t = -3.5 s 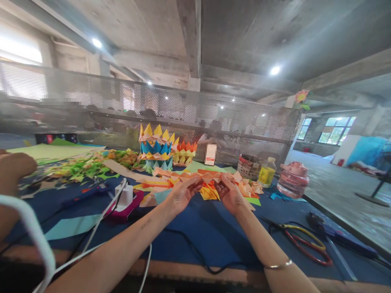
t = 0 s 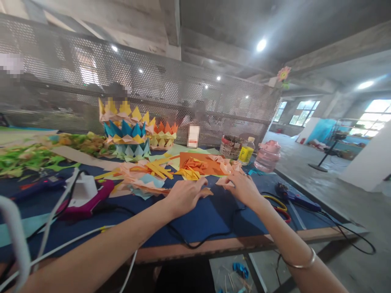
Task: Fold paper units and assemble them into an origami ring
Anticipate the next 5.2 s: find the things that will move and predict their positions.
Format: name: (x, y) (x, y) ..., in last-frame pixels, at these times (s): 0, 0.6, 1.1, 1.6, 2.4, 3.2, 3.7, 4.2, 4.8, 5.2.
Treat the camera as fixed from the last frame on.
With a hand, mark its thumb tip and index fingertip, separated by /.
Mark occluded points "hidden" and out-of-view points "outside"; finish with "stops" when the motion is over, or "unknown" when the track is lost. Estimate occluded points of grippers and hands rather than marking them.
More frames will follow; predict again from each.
peach origami chain: (138, 185) (132, 183) (130, 183) (133, 183) (132, 183) (135, 183) (134, 184) (132, 184) stops
folded peach paper unit: (223, 181) (214, 179) (213, 180) (220, 176) (216, 184) stops
dark blue hot glue gun: (296, 199) (296, 199) (296, 199) (296, 199) (296, 199) (296, 199) (293, 196) (291, 193) (244, 188) (235, 192)
left hand: (203, 192)/(206, 184) (198, 186)/(205, 176) (194, 182)/(201, 173) (193, 186)/(203, 180) (194, 189)/(202, 190) (203, 192)/(200, 194) (202, 192)/(205, 194) (202, 192)/(201, 194) (202, 187)/(200, 189) (204, 187)/(202, 190)
right hand: (227, 185)/(226, 186) (213, 180)/(218, 187) (213, 179)/(215, 183) (215, 179)/(217, 165) (216, 181)/(218, 183) (222, 180)/(219, 179) unknown

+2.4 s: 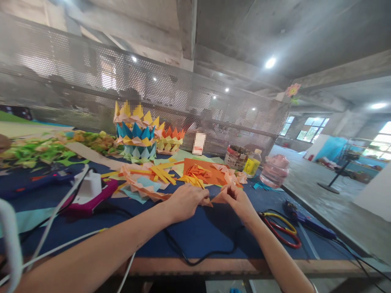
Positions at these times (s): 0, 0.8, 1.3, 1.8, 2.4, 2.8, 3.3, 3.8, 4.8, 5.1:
dark blue hot glue gun: (305, 221) (305, 221) (303, 217) (301, 214) (250, 203) (241, 207) (241, 208) (246, 210) (303, 212) (302, 216)
left hand: (197, 199)/(205, 201) (205, 203)/(202, 205) (205, 203)/(208, 205) (205, 203)/(204, 205) (205, 197)/(203, 200) stops

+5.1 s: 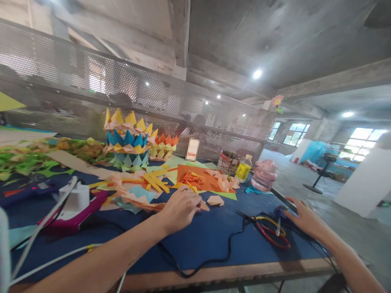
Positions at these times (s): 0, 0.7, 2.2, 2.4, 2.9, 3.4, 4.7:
folded peach paper unit: (215, 200) (213, 189) (205, 197) (204, 199) (202, 199) (201, 201) hidden
left hand: (200, 206)/(198, 209) (198, 206)/(195, 208) (195, 201)/(193, 204) stops
right hand: (281, 209)/(280, 200) (215, 190)/(211, 189) (206, 197)/(209, 196) (205, 198)/(207, 198) (203, 200)/(206, 200) (201, 202)/(205, 203) (196, 209)/(197, 207)

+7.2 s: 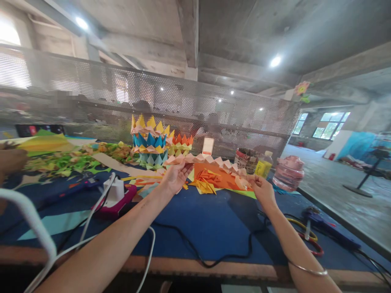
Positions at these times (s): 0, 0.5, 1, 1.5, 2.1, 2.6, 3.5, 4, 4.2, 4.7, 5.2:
peach origami chain: (203, 160) (202, 159) (201, 163) (199, 163) (194, 166) (192, 166) (188, 168) (187, 168) (187, 168) (189, 167) (186, 171)
right hand: (251, 180)/(248, 180) (254, 182)/(252, 181) (251, 182)/(248, 180) (244, 182)/(241, 179) (236, 183)/(234, 183) (231, 184)/(232, 187) (223, 189)/(224, 192) (232, 179)/(224, 183) (225, 186)/(227, 193) (226, 188)/(235, 193) (240, 174)/(228, 180)

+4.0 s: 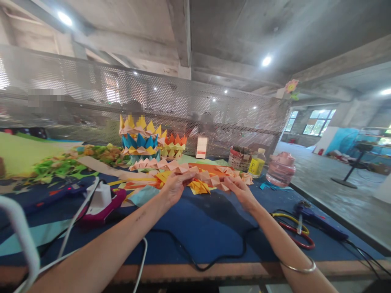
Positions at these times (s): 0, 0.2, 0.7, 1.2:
right hand: (225, 177)/(217, 181) (218, 185)/(221, 192) (219, 186)/(229, 192) (233, 172)/(222, 178)

